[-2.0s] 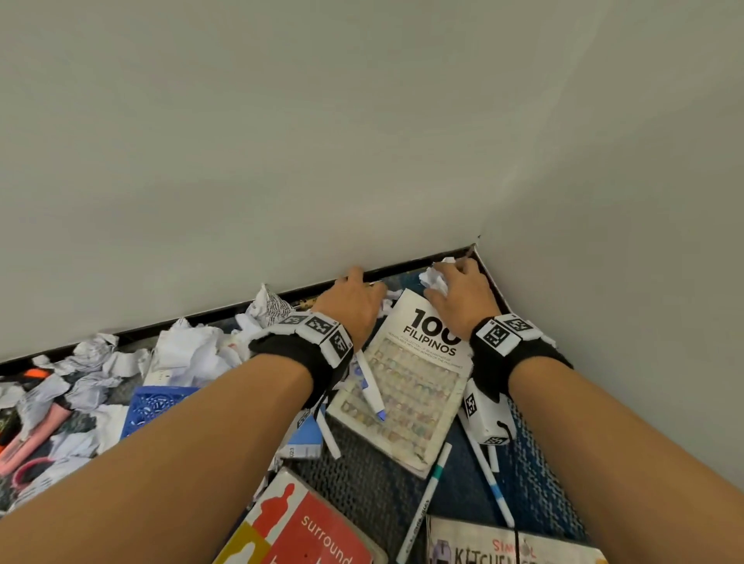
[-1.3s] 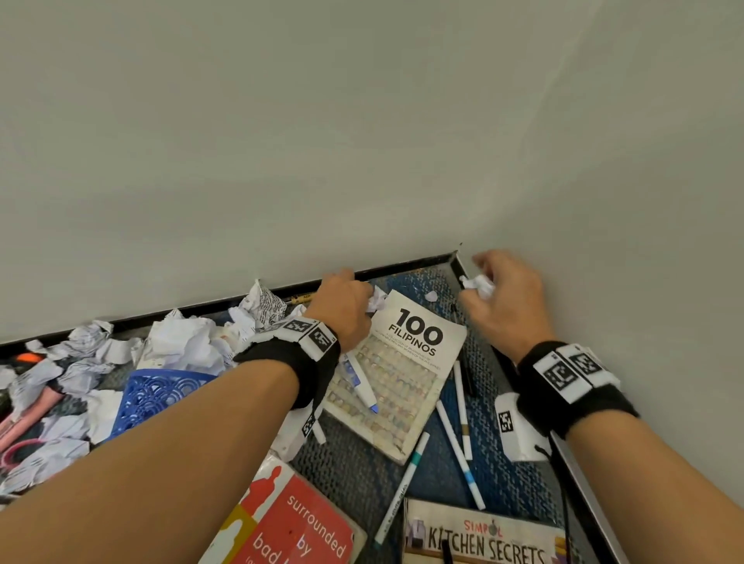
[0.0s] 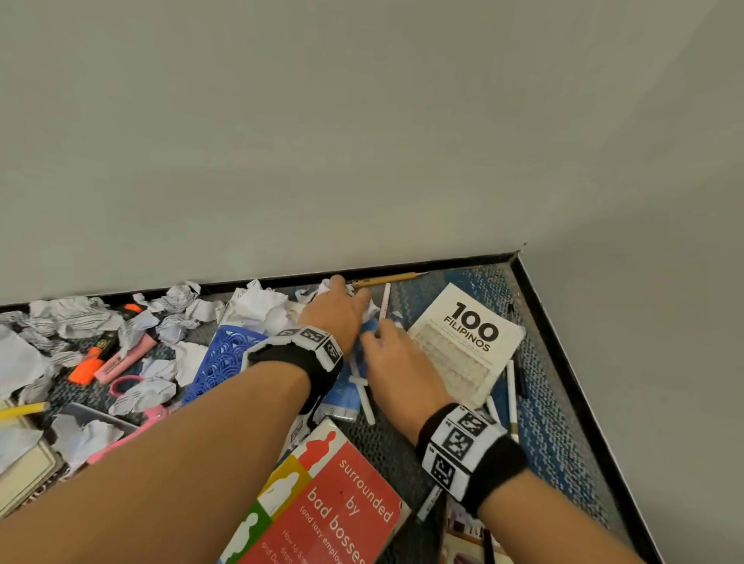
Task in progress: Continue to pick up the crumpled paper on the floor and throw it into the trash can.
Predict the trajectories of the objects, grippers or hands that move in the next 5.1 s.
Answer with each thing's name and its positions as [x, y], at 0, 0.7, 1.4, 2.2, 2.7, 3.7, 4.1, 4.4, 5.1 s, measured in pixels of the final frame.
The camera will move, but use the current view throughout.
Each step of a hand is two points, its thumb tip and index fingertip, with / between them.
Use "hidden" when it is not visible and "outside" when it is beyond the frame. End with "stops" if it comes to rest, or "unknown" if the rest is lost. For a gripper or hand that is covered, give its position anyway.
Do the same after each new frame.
crumpled white paper bunch: [446, 289] [407, 322] [399, 307] [327, 292] [273, 359] hidden hidden hidden hidden
left hand: [342, 328]/[356, 298] [359, 297]/[348, 289] [333, 371]/[339, 348] [250, 322]/[246, 295] [251, 349]/[254, 334] unknown
right hand: [374, 365]/[370, 351] [403, 321]/[410, 312] [399, 307]/[403, 308] [335, 294]/[335, 285] [274, 386]/[278, 338] unknown

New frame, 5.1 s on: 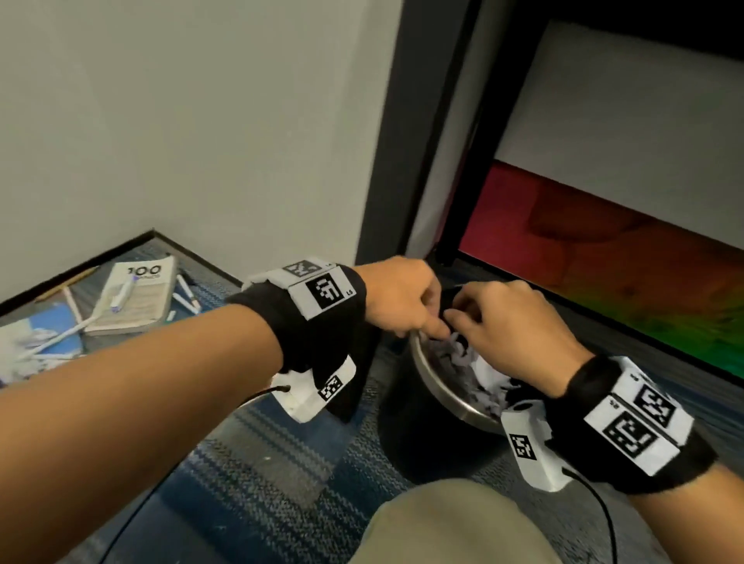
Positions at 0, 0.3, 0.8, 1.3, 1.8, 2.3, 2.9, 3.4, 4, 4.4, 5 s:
left hand: [448, 333]/[428, 325] [244, 351]/[233, 329] outside outside outside outside outside outside outside outside outside
right hand: [445, 311]/[451, 311] [269, 324]/[307, 320] outside outside/[8, 371] [12, 317]/[14, 316] [10, 334]/[22, 333] [19, 377]/[23, 372] [30, 331]/[33, 329] [43, 302]/[69, 295] [18, 280]/[37, 279] outside

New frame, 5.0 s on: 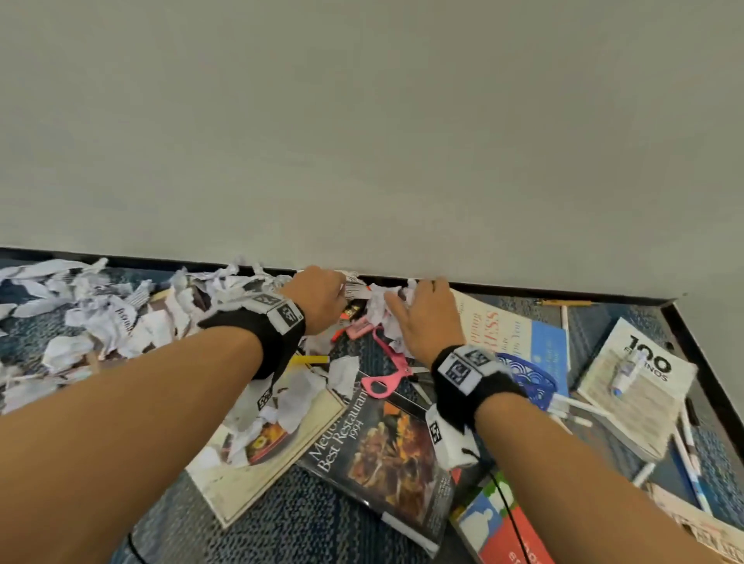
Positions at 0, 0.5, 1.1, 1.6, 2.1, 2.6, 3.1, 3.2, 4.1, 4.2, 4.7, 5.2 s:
crumpled white paper bunch: [386, 309] [381, 298] [361, 299] [351, 303] [334, 347] [271, 267] [246, 421] [256, 430] outside outside hidden hidden
left hand: [343, 294]/[335, 296] [350, 318]/[368, 285] [345, 278]/[329, 284] [331, 326]/[318, 287] [335, 350]/[330, 330] [278, 261]/[275, 266] [231, 425]/[240, 373] [256, 443]/[257, 387] outside outside unknown
right hand: [389, 294]/[412, 299] [381, 320]/[401, 308] [404, 330]/[404, 301] [345, 311]/[356, 287] [375, 310]/[372, 286] [333, 306]/[346, 308] [235, 463]/[279, 422] [256, 463]/[284, 429] outside outside unknown

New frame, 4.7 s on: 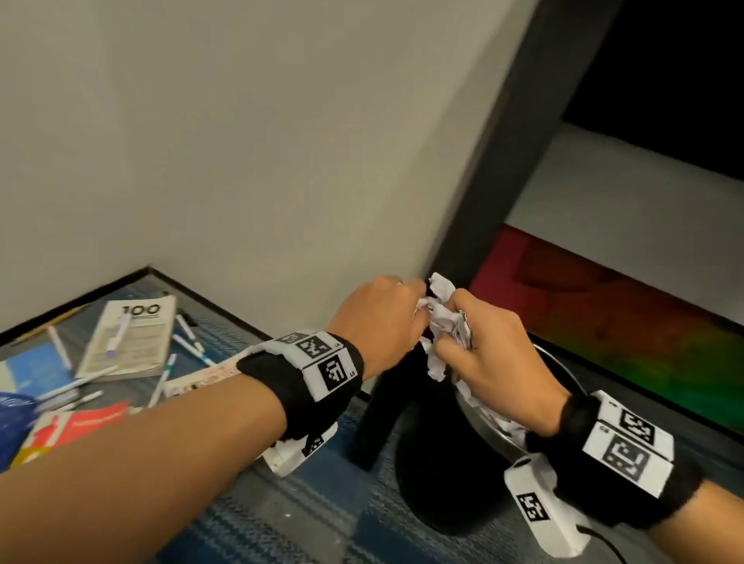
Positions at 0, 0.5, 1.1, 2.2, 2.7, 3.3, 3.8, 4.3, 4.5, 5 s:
crumpled white paper bunch: [443, 322] [538, 366] [526, 412] hidden hidden hidden hidden hidden hidden hidden
left hand: [429, 304]/[418, 310] [546, 345]/[524, 350] [486, 356]/[495, 361] outside outside outside outside outside outside outside
right hand: [438, 339]/[443, 334] [527, 375]/[532, 371] [512, 347]/[510, 348] outside outside outside outside outside outside outside

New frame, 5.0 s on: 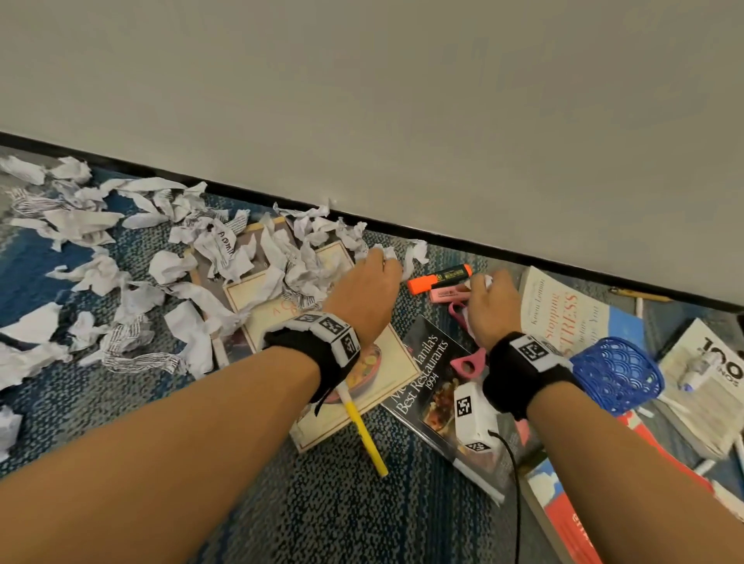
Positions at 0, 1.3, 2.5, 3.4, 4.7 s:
crumpled white paper bunch: [305, 265] [315, 218] [638, 410] hidden hidden
left hand: [373, 285]/[386, 278] [306, 221]/[299, 208] [619, 413]/[603, 382] unknown
right hand: [476, 275]/[475, 281] [419, 257]/[427, 246] [646, 417]/[652, 440] unknown

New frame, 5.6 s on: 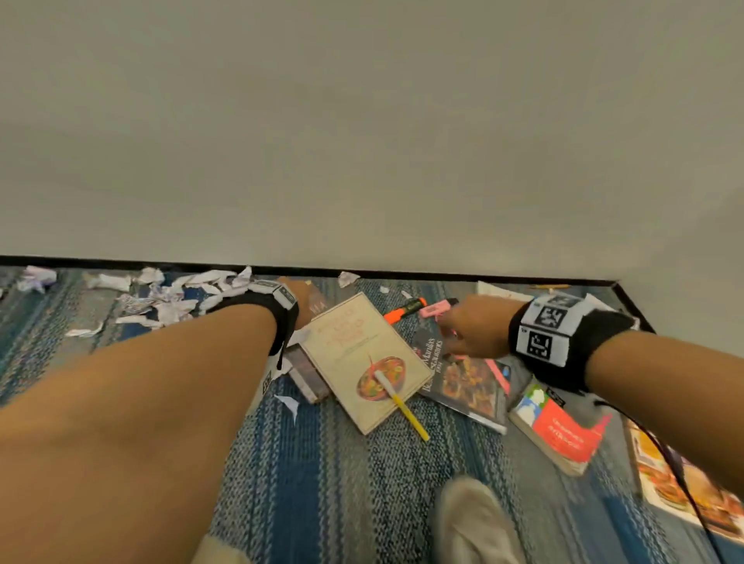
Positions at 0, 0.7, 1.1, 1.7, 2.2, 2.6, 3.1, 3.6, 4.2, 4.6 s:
pile of white paper scraps: hidden [277, 326] [272, 315] [276, 317] [226, 352] [224, 354] [219, 368] [204, 379] [192, 392] [182, 392]
left hand: [309, 310]/[300, 303] [298, 334]/[296, 315] [296, 299]/[294, 298] [263, 290]/[268, 293] [217, 306]/[207, 331] [226, 349]/[209, 328] [196, 351]/[191, 363] [104, 333]/[95, 336] [193, 394]/[136, 396] [185, 420]/[164, 413]
right hand: [441, 342]/[449, 337] [402, 291]/[406, 285] [379, 287]/[382, 283] [370, 268]/[369, 268] [314, 272]/[322, 286] [247, 330]/[244, 316] [227, 416]/[210, 345] [214, 403]/[213, 357] [228, 437]/[231, 358] [185, 405]/[167, 359]

